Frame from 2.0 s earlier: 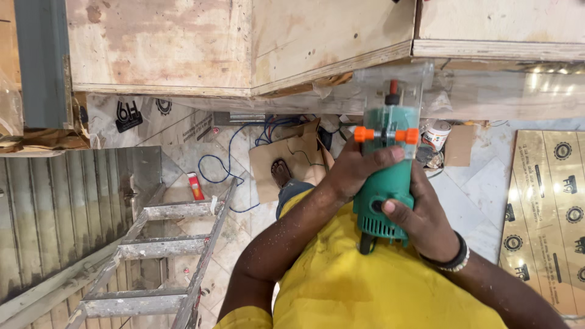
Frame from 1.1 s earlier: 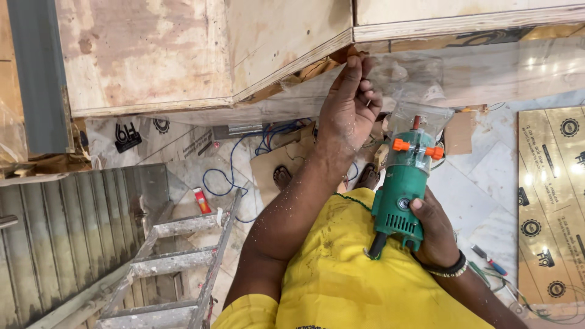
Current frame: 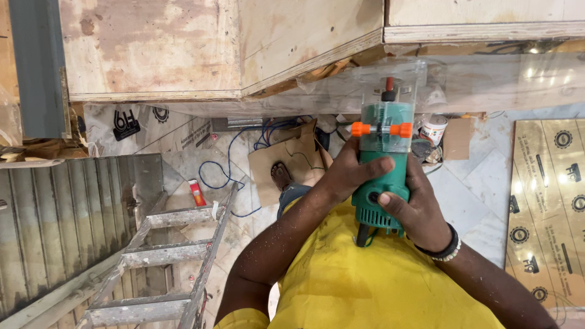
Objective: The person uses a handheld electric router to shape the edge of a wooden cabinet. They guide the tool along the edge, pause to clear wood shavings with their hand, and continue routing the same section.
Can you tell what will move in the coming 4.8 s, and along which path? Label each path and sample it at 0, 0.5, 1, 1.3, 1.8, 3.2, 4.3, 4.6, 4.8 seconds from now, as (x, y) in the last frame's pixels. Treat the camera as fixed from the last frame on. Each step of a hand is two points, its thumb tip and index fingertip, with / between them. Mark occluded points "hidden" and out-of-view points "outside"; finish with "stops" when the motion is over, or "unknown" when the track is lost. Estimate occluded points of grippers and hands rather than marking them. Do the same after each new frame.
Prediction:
green handheld electric router: (384, 155) (377, 148) (376, 148) (376, 147) (376, 147) (373, 147) stops
left hand: (388, 163)/(394, 142) (385, 152)/(395, 133) (383, 153)/(394, 135) (383, 152)/(393, 134) (382, 152)/(390, 135) (378, 152)/(388, 135) (376, 152)/(383, 137) stops
right hand: (382, 195)/(383, 155) (375, 194)/(377, 151) (369, 194)/(375, 153) (370, 194)/(377, 147) (370, 192)/(377, 146) (365, 193)/(373, 151) (363, 192)/(372, 152) stops

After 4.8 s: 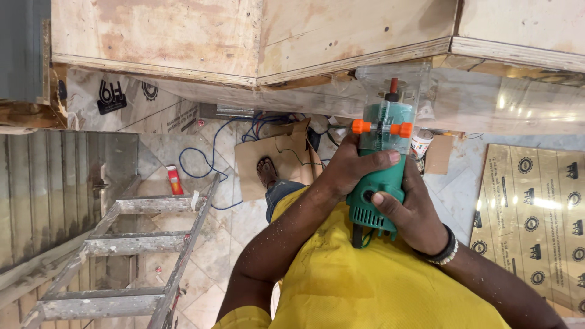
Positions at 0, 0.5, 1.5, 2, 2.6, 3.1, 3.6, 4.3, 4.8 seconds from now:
green handheld electric router: (384, 152) (385, 155) (390, 154) (397, 156) (401, 156) stops
left hand: (391, 156)/(394, 140) (392, 145)/(398, 138) (397, 149)/(402, 139) (408, 151)/(415, 142) (413, 152)/(420, 141) (413, 154)/(418, 139) (415, 154)/(420, 141) stops
right hand: (376, 196)/(382, 155) (404, 203)/(391, 156) (434, 123)/(391, 122) (438, 120)/(402, 118) (444, 118)/(408, 117) (442, 117)/(400, 115) (444, 116)/(407, 115) (444, 119)/(402, 116) (443, 119)/(401, 118)

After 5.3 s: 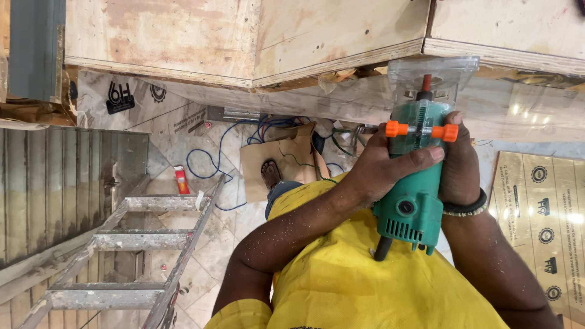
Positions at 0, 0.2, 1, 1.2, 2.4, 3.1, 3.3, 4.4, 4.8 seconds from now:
green handheld electric router: (417, 156) (415, 154) (408, 154) (405, 154) (397, 155) (350, 171) (344, 168) (382, 180) (414, 168)
left hand: (434, 156)/(440, 143) (433, 155)/(436, 141) (420, 152)/(426, 141) (419, 151)/(425, 140) (409, 149)/(415, 139) (355, 159)/(362, 156) (347, 154)/(358, 159) (400, 177)/(397, 161) (427, 172)/(428, 156)
right hand: (463, 114)/(418, 112) (458, 116)/(419, 114) (449, 114)/(411, 113) (447, 115)/(412, 113) (433, 115)/(401, 116) (420, 81)/(436, 35) (440, 91)/(456, 46) (428, 186)/(386, 161) (445, 161)/(407, 130)

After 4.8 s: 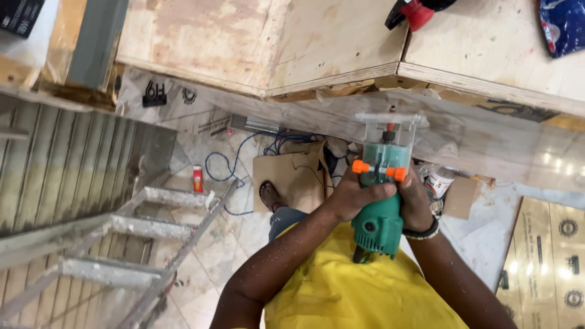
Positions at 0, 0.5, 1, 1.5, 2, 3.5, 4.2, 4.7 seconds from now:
green handheld electric router: (383, 186) (371, 179) (367, 175) (363, 172) (362, 172) (357, 176) stops
left hand: (391, 188)/(396, 175) (374, 174)/(385, 166) (372, 169)/(383, 160) (370, 170)/(380, 160) (366, 167)/(378, 158) (361, 169)/(377, 165) stops
right hand: (409, 180)/(385, 153) (383, 172)/(387, 136) (378, 168)/(382, 133) (379, 166)/(384, 134) (374, 162)/(398, 122) (371, 168)/(395, 130) (368, 167)/(392, 131) (367, 168)/(392, 134)

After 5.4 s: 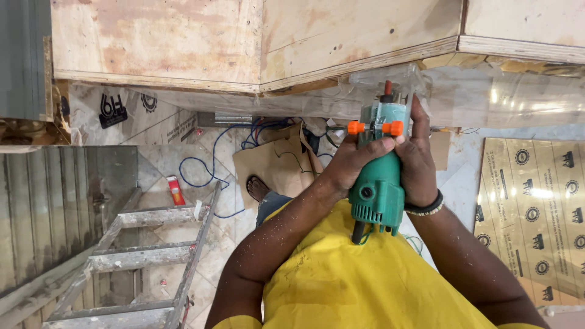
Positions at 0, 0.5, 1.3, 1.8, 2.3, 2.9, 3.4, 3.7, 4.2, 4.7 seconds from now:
green handheld electric router: (381, 153) (377, 152) (353, 159) (366, 157) (364, 158) (359, 161) (386, 183) (397, 207) (413, 232) (368, 234)
left hand: (388, 142)/(397, 138) (380, 144)/(390, 138) (354, 153)/(368, 137) (364, 146)/(377, 139) (367, 145)/(377, 132) (361, 147)/(372, 137) (396, 170)/(396, 164) (412, 212)/(402, 182) (407, 119)/(438, 118) (391, 93)/(411, 98)
right hand: (398, 139)/(408, 97) (393, 139)/(404, 97) (360, 152)/(378, 109) (377, 145)/(390, 100) (376, 142)/(388, 103) (368, 146)/(379, 105) (404, 171)/(396, 152) (413, 195)/(394, 184) (433, 234)/(411, 209) (387, 234)/(360, 212)

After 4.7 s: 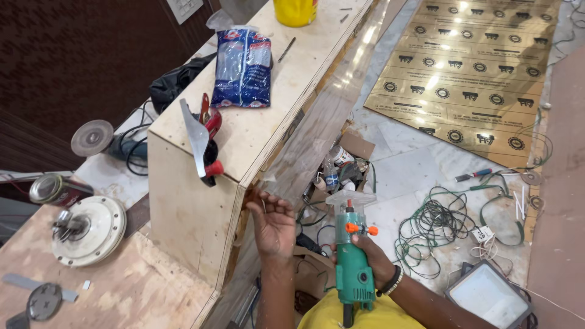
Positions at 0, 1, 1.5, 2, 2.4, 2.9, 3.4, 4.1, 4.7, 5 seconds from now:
green handheld electric router: (352, 249) (336, 229) (316, 232) (303, 229) (306, 233) (306, 232) (300, 240) (295, 243) stops
left hand: (247, 207)/(258, 194) (276, 214)/(284, 215) (299, 239)/(300, 208) (282, 236)/(289, 206) (279, 244)/(294, 209) (278, 245)/(298, 213) (272, 251)/(298, 221) (268, 252)/(288, 219) (265, 252)/(292, 225) (264, 252)/(287, 226)
right hand: (354, 236)/(335, 244) (337, 221)/(320, 223) (310, 231)/(303, 224) (289, 229)/(284, 223) (290, 234)/(284, 227) (289, 235)/(283, 229) (281, 243)/(278, 231) (276, 248)/(274, 234) stops

